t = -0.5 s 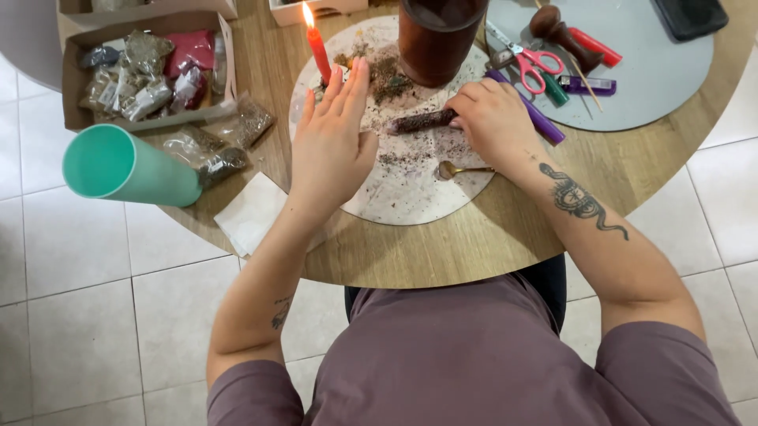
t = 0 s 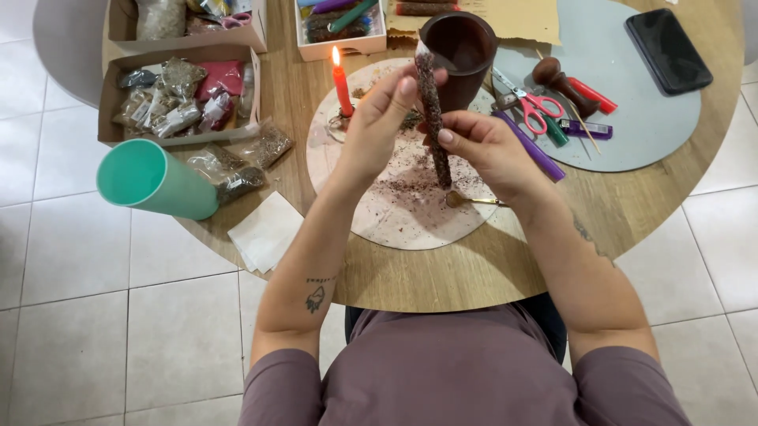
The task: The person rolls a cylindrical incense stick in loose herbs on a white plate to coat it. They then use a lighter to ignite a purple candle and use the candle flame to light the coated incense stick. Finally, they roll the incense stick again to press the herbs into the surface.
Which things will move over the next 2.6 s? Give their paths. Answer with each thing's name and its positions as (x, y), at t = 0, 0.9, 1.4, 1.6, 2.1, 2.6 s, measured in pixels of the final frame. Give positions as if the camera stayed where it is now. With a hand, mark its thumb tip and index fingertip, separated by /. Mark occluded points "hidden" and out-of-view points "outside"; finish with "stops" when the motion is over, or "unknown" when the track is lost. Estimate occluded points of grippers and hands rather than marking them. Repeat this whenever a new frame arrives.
herb-coated dark candle stick: (434, 118) (432, 134) (433, 133) (430, 137) (425, 139) (421, 143)
left hand: (412, 80)/(434, 64) (433, 112)/(449, 103) (435, 114)/(452, 97) (425, 108)/(439, 96) (419, 106)/(437, 99) (408, 95)/(428, 99)
right hand: (437, 136)/(427, 126) (433, 160)/(435, 131) (430, 161)/(434, 133) (427, 161)/(433, 140) (426, 164)/(427, 145) (425, 165)/(422, 153)

